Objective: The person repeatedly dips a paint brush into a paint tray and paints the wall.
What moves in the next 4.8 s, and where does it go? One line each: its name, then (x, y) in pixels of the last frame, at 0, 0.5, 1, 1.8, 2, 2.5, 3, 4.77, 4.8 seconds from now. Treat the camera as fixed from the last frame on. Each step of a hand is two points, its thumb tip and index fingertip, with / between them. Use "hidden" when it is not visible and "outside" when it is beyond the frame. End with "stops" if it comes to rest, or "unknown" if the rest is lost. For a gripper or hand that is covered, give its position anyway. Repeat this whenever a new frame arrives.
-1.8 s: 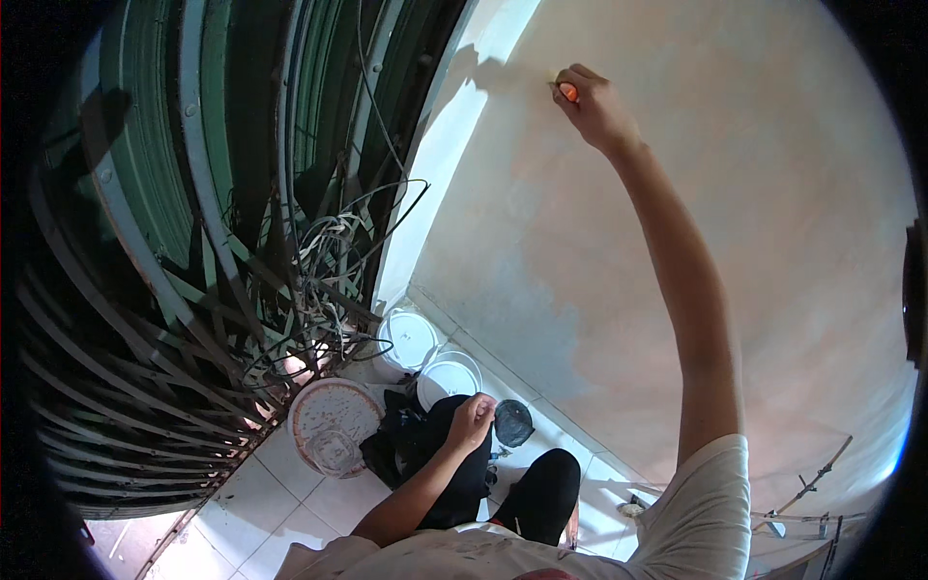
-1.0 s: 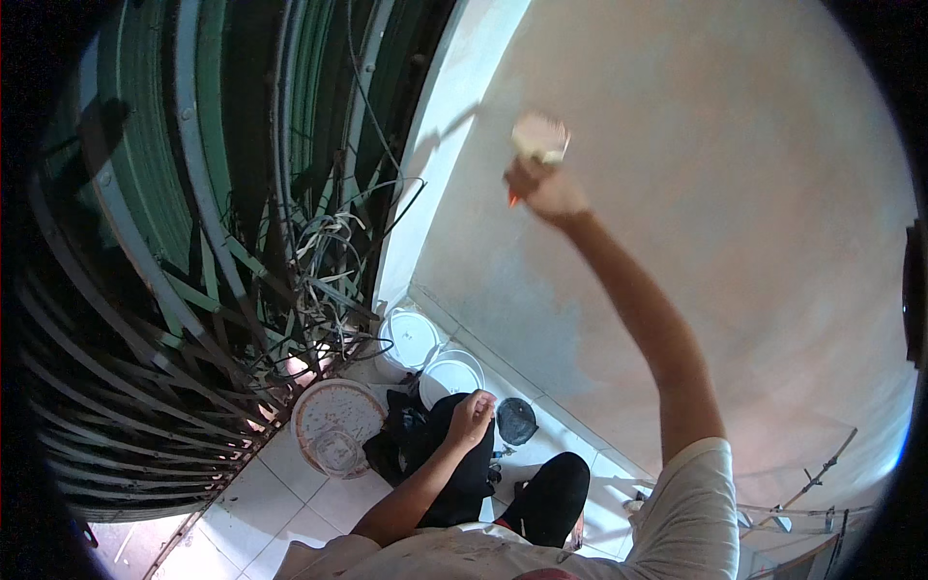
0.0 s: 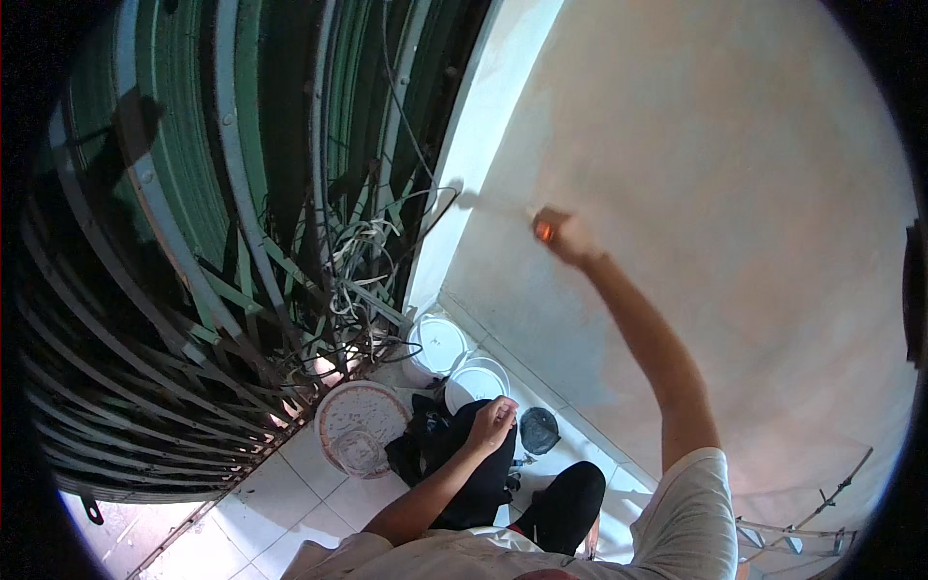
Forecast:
wide paint brush with orange-tipped handle: (538, 222) (556, 243) (607, 153) (601, 220) (593, 289) (582, 535) (561, 519) (672, 464) (674, 455)
left hand: (514, 410)/(515, 409) (515, 409)/(516, 407) (509, 408)/(511, 406) (505, 405)/(510, 405) (501, 406)/(505, 406) (484, 392)/(486, 391) (484, 397)/(489, 395) (497, 404)/(500, 403) (498, 404)/(501, 402)
right hand: (539, 229)/(541, 227) (542, 265)/(546, 257) (575, 195)/(578, 186) (577, 265)/(579, 251) (591, 330)/(597, 321) (594, 539)/(587, 538) (572, 526)/(565, 524) (669, 502)/(667, 491) (672, 493)/(669, 482)

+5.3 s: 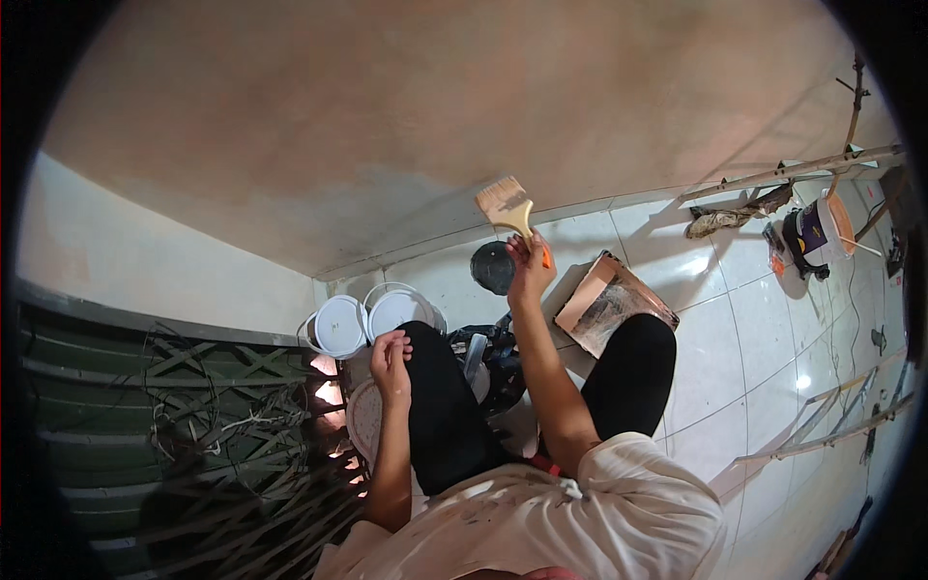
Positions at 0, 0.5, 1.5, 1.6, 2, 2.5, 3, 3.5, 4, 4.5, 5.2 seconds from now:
wide paint brush with orange-tipped handle: (513, 216) (499, 214) (506, 240) (512, 239) (497, 232) (495, 230) (479, 246) (498, 244) (522, 250) (503, 244) (518, 247)
left hand: (398, 340)/(403, 334) (384, 354)/(387, 352) (374, 359)/(379, 357) (372, 360)/(377, 358) (373, 360)/(378, 357) (370, 363)/(376, 358) (370, 361)/(376, 359) (372, 360)/(375, 358) (369, 361)/(372, 359) (372, 358)/(373, 359) (363, 359)/(364, 356)
right hand: (540, 238)/(532, 230) (512, 237)/(509, 228) (513, 258)/(511, 251) (513, 256)/(512, 248) (507, 256)/(505, 249) (507, 254)/(503, 247) (500, 265)/(495, 258) (505, 264)/(502, 258) (528, 267)/(523, 261) stops

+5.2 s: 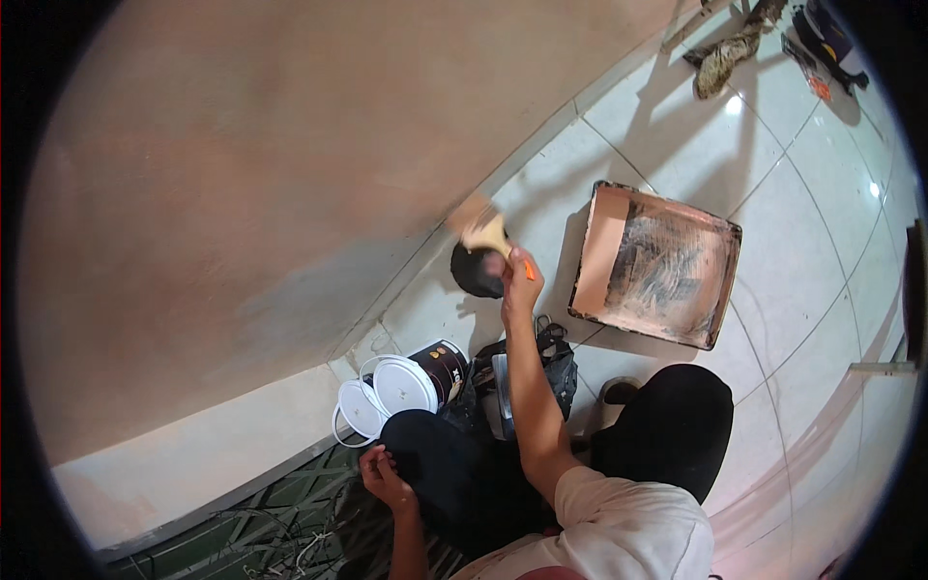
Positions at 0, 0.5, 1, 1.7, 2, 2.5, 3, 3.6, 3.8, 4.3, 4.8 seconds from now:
wide paint brush with orange-tipped handle: (489, 235) (487, 217) (471, 230) (753, 291) (669, 276) (666, 225) (719, 313) (814, 136) (480, 143) (386, 264) (413, 265)
left hand: (380, 453)/(380, 448) (381, 451)/(369, 442) (378, 449)/(367, 435) (377, 435)/(374, 421) (374, 442)/(372, 430) (377, 444)/(376, 434) (381, 443)/(379, 432) (389, 434)/(389, 426) stops
right hand: (509, 248)/(502, 239) (504, 245)/(500, 235) (491, 245)/(484, 239) (783, 317)/(771, 301) (690, 272)/(683, 275) (703, 226)/(689, 223) (743, 317)/(734, 314) (872, 194)/(851, 163) (667, 26)/(570, 56) (415, 279)/(398, 270) (451, 283)/(437, 279)

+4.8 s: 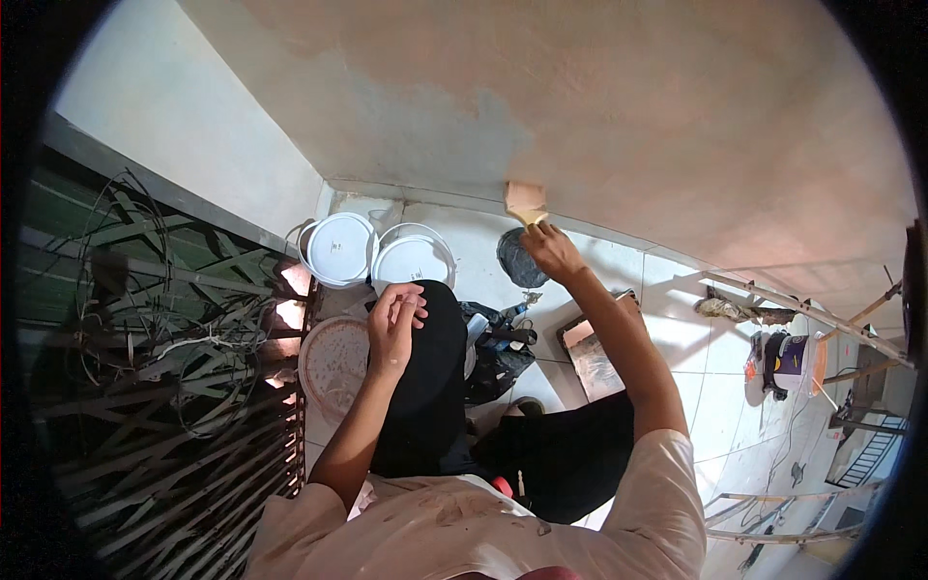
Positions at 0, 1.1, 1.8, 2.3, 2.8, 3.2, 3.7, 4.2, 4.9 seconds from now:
wide paint brush with orange-tipped handle: (528, 212) (562, 130) (516, 136) (579, 116) (658, 186) (622, 220) (591, 214) (566, 194) (684, 340)
left hand: (414, 296)/(420, 291) (422, 287)/(426, 285) (422, 282)/(428, 282) (412, 284)/(419, 284) (403, 285)/(408, 285) (393, 286)/(399, 285) (386, 288)/(392, 287) (383, 286)/(388, 286) (384, 276)/(389, 274)
right hand: (535, 247)/(531, 235) (582, 181)/(581, 170) (508, 187)/(494, 169) (589, 140)/(595, 120) (664, 219)/(661, 216) (627, 232)/(625, 226) (594, 245)/(587, 238) (564, 226)/(555, 221) (705, 370)/(699, 355)

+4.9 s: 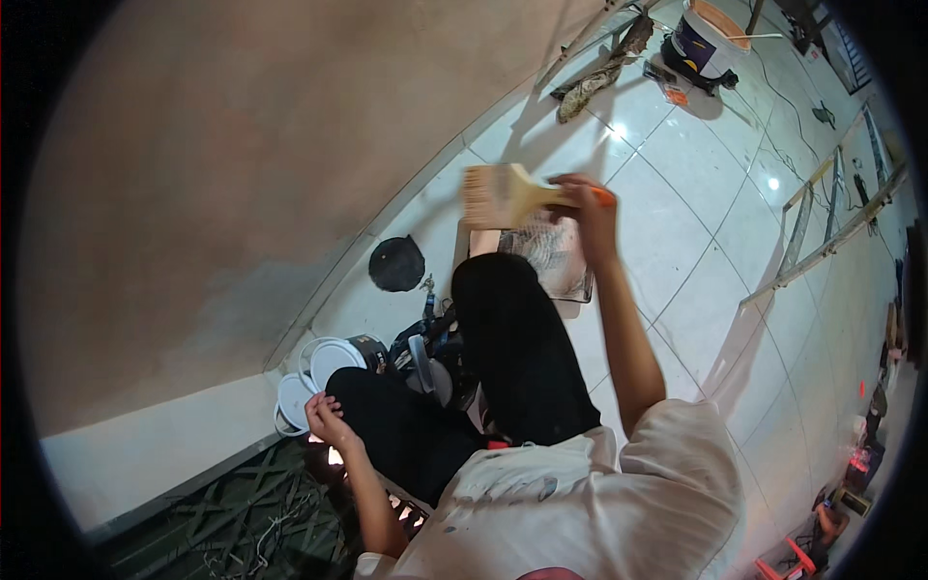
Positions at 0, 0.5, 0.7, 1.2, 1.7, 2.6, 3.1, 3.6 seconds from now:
wide paint brush with orange-tipped handle: (519, 196) (591, 254) (558, 239) (526, 218) (596, 197) (583, 206) (267, 264) (161, 284)
left hand: (320, 398)/(323, 393) (317, 403)/(319, 397) (317, 400)/(320, 394) (321, 400)/(322, 395) (325, 391)/(327, 385) (334, 373)/(335, 366) (329, 362)/(330, 353) (333, 369)/(334, 362)
right hand: (573, 189)/(554, 184) (610, 251)/(602, 252) (580, 237)/(571, 238) (535, 210)/(532, 213) (630, 199)/(616, 193) (609, 178)/(602, 189) (291, 248)/(275, 241) (199, 287)/(181, 287)

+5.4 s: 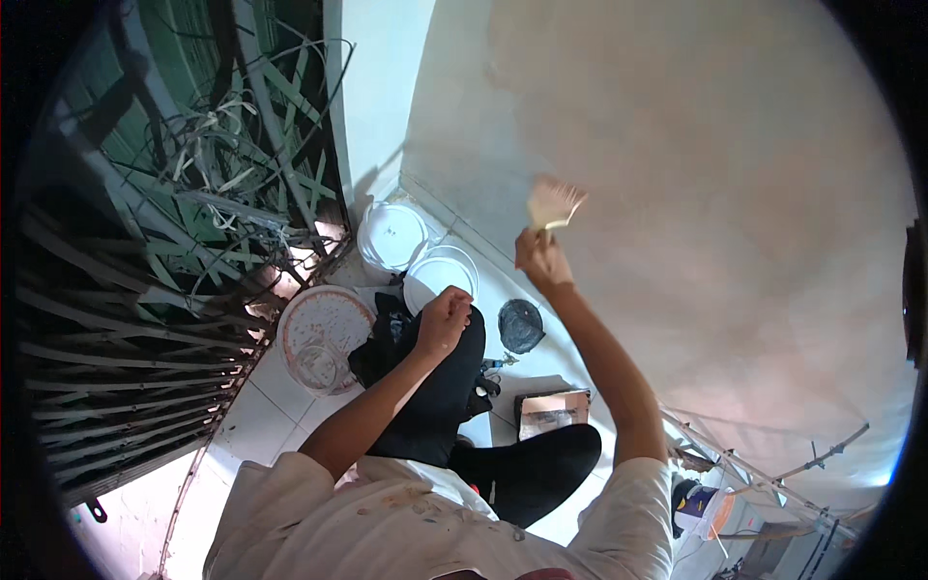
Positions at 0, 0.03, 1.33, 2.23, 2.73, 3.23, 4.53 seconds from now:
wide paint brush with orange-tipped handle: (550, 213) (541, 224) (590, 419) (551, 435) (568, 436) (552, 457) hidden
left hand: (462, 303)/(464, 302) (460, 302)/(463, 302) (446, 273)/(447, 248) (450, 280)/(454, 257) (449, 281)/(451, 258) (453, 284)/(452, 260) (452, 269)/(448, 252)
right hand: (518, 253)/(526, 242) (512, 263)/(518, 252) (603, 426)/(599, 423) (564, 449)/(559, 447) (584, 454)/(578, 451) (555, 480)/(554, 479) (568, 465)/(563, 463)

